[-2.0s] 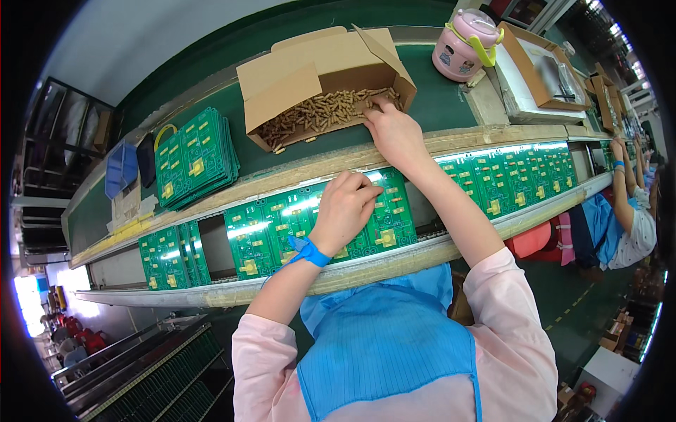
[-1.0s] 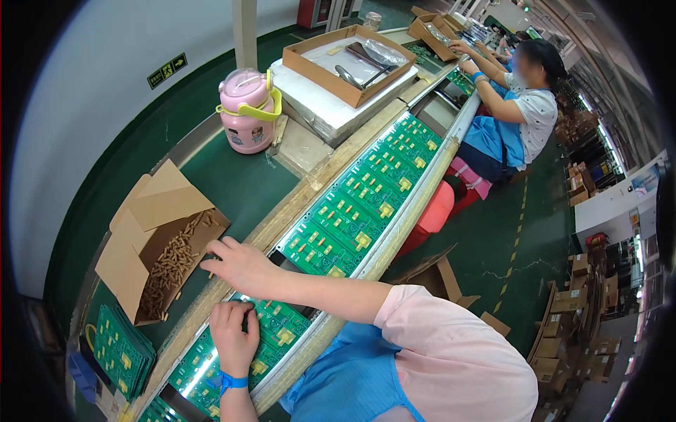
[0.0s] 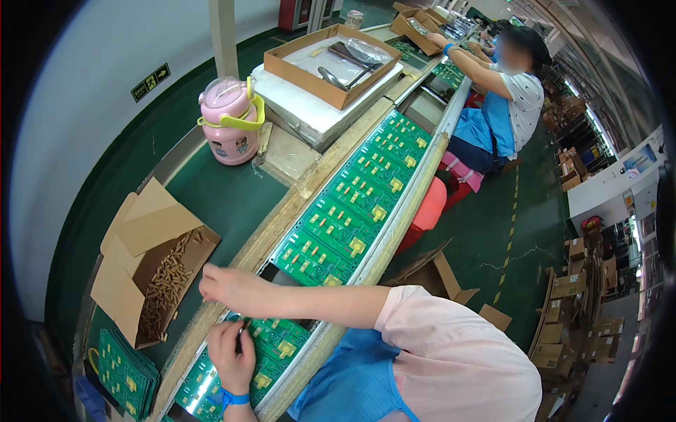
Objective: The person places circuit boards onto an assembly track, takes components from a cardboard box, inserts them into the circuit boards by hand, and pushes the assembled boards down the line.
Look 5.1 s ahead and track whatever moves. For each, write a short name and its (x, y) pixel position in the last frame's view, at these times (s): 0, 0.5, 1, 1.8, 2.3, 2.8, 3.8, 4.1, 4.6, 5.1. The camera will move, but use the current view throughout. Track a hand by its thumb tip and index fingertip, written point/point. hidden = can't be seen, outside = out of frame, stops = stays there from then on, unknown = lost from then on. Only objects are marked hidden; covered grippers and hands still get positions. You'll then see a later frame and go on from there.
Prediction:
green circuit board: (268, 342) (268, 342) (268, 342) (268, 342) (268, 342) (268, 342) (268, 342) (268, 342) (254, 344) (255, 344)
small tan resistor: hidden (202, 340) (202, 325) (202, 328) (202, 330) (206, 335) (190, 333) (219, 332) (216, 342) (222, 339)
left hand: (241, 334)/(237, 326) (196, 338)/(184, 328) (205, 337)/(193, 323) (205, 339)/(195, 325) (208, 340)/(197, 326) (204, 340)/(195, 328) (194, 340)/(188, 329) (217, 341)/(214, 332) (215, 348)/(212, 342) (221, 345)/(218, 340)
right hand: (214, 300)/(214, 294) (210, 341)/(213, 341) (205, 328)/(210, 329) (206, 335)/(211, 337) (209, 335)/(211, 335) (215, 333)/(210, 335) (229, 302)/(222, 301) (240, 302)/(234, 301) (244, 336)/(239, 335) (248, 338)/(243, 339)

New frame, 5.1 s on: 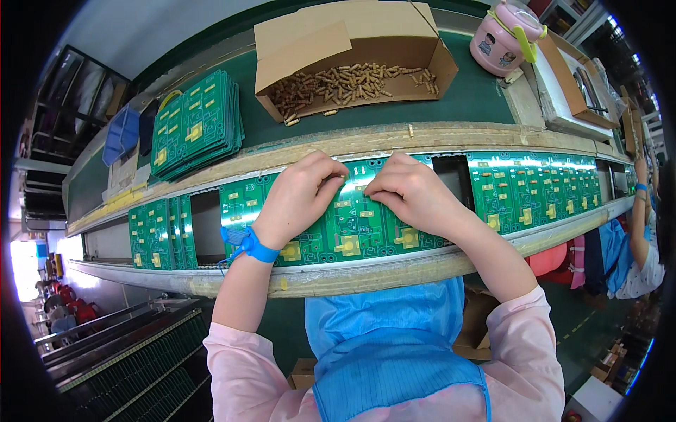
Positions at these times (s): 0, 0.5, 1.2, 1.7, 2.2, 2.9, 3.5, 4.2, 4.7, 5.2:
green circuit board: (378, 208) (378, 208) (408, 204) (463, 197) stops
green circuit board: (268, 219) (268, 219) (297, 216) (297, 214) (297, 214) (297, 214) (301, 215) (358, 208) stops
small tan resistor: (411, 131) (411, 131) (411, 131) (407, 125) (391, 143) (380, 160) (367, 170) (419, 156) (403, 188) (403, 196)
small tan resistor: (346, 176) (327, 192) (362, 181) (365, 179) (371, 182) (372, 192) hidden hidden hidden hidden
left hand: (339, 180)/(341, 173) (320, 193)/(322, 189) (361, 190)/(364, 181) (360, 185)/(363, 176) (365, 188)/(369, 179) (361, 197)/(365, 191) (294, 215)/(283, 173) (360, 160)/(342, 118) (318, 117)/(313, 100) (309, 118)/(316, 105)
right hand: (375, 198)/(371, 193) (371, 203)/(370, 198) (404, 190)/(398, 185) (408, 129)/(407, 122) (397, 146)/(395, 140) (384, 167)/(383, 162) (379, 187)/(367, 177) (424, 157)/(420, 153) (414, 190)/(407, 185) (412, 197)/(408, 193)

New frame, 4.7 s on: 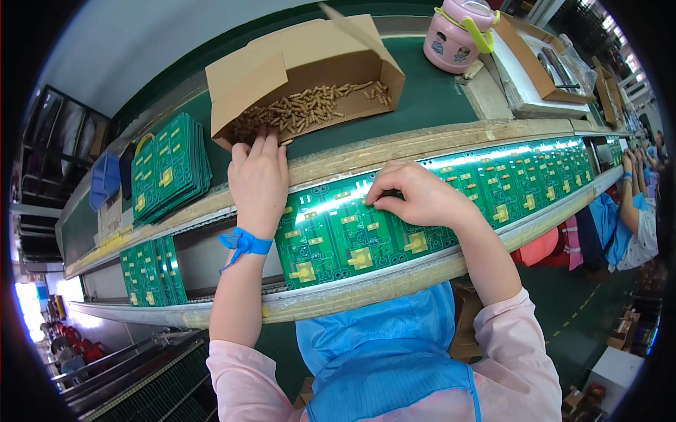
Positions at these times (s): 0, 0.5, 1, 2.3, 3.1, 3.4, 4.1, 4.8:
small tan resistor: (368, 205) (369, 212) (351, 207) (367, 214) stops
small tan resistor: hidden hidden (311, 168) (343, 200) (348, 199) (352, 205) (341, 199) (345, 199)
left hand: (278, 147)/(271, 131) (270, 149)/(274, 135) (296, 177)/(305, 165) (333, 211)/(340, 199) (333, 210)/(339, 200) (338, 213)/(345, 205) (340, 204)/(346, 194) (334, 209)/(342, 198)
right hand: (379, 206)/(372, 202) (378, 213)/(374, 209) (367, 212)/(362, 214) (377, 212)/(376, 209) (422, 326)/(412, 313) (525, 421)/outside (478, 328)/(444, 312) (352, 125)/(345, 116)

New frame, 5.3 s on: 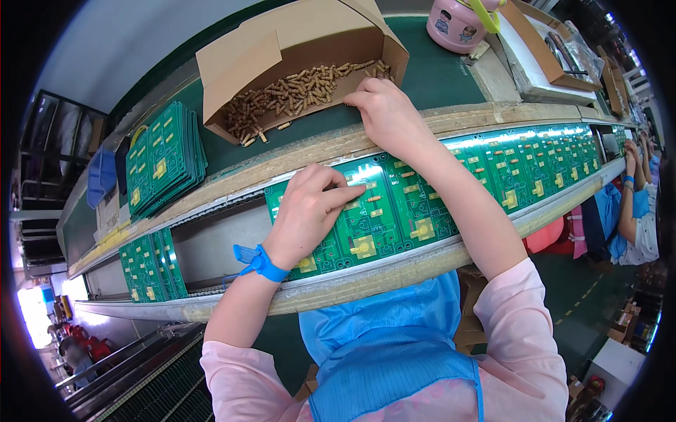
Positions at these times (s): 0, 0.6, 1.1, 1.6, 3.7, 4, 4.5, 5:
small tan resistor: (359, 190) (355, 183) (345, 185) (345, 184) hidden hidden hidden hidden
left hand: (345, 200)/(362, 185) (341, 192)/(350, 180) (339, 193)/(338, 185) (337, 191)/(339, 182) (325, 190)/(322, 144) (249, 166)/(260, 132) (250, 160)/(255, 146) (251, 156)/(248, 145)
right hand: (366, 110)/(349, 101) (366, 113)/(347, 102) (366, 114)/(347, 102) (362, 108)/(347, 101) (388, 146)/(384, 136) (364, 149)/(367, 146) (371, 147)/(366, 141) (379, 195)/(372, 190)

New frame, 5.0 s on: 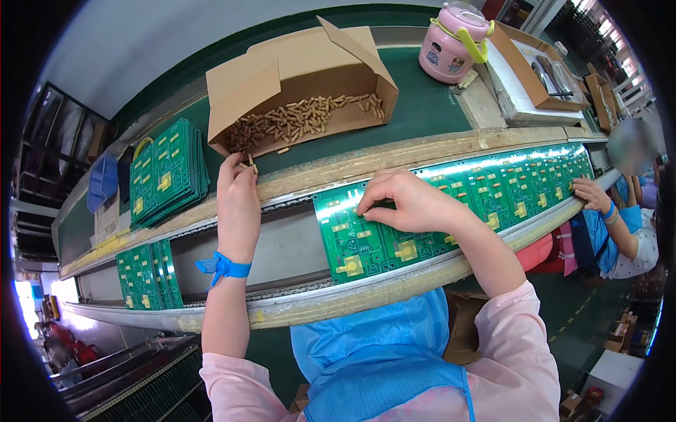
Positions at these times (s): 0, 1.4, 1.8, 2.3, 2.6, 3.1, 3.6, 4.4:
green circuit board: (372, 226) (372, 226) (372, 226) (372, 226) (372, 226) (372, 226) (393, 220) (391, 219)
small tan resistor: (251, 162) hidden hidden hidden hidden hidden (350, 192) (353, 202)
left hand: (252, 177)/(250, 166) (302, 213)/(302, 209) (327, 234)/(332, 219) (321, 226)/(324, 221) (308, 225)/(315, 219) (302, 231)/(305, 228) (342, 194)/(345, 189) (344, 207)/(349, 201)
right hand: (369, 217)/(363, 212) (370, 224)/(370, 221) (406, 212)/(403, 209) (396, 216)/(394, 202) (387, 210)/(384, 199) (383, 214)/(382, 205) (375, 207)/(367, 207) (382, 209)/(378, 206)

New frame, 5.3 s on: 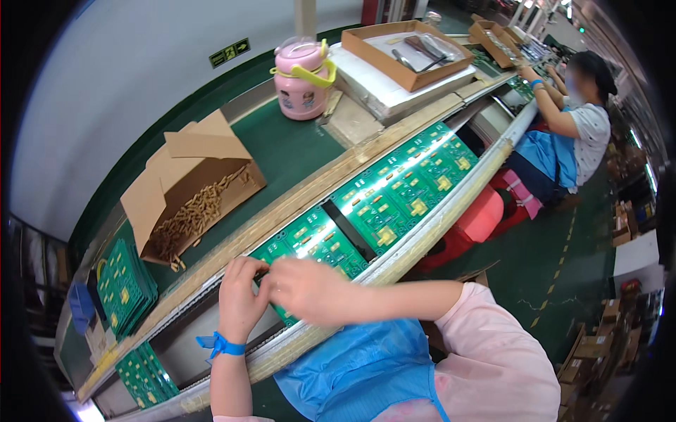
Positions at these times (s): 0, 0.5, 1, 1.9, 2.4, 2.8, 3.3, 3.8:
green circuit board: (382, 203) (399, 192) (461, 139) (459, 150) stops
green circuit board: (308, 257) (325, 241) (416, 168) (422, 175) stops
green circuit board: (439, 160) (451, 152) (489, 120) (486, 132) stops
stack of green circuit boards: (155, 372) (155, 372) (155, 372) (165, 356) (187, 348) (222, 319) (260, 293) (260, 295)
overlapping green circuit boards: (135, 381) (135, 381) (135, 381) (146, 370) (142, 379) (150, 370) stops
left hand: (267, 278)/(265, 270) (265, 270)/(260, 253) (271, 271)/(270, 258) (134, 367)/(133, 377) (165, 356)/(154, 361) (178, 344)/(166, 336) (217, 325)/(221, 314) (188, 329)/(191, 322)
right hand: (283, 306)/(281, 296) (311, 309)/(309, 295) (403, 208)/(406, 204) (256, 349)/(237, 335) (181, 341)/(180, 334) (234, 301)/(226, 295) (276, 268)/(268, 267) (275, 265)/(267, 268)

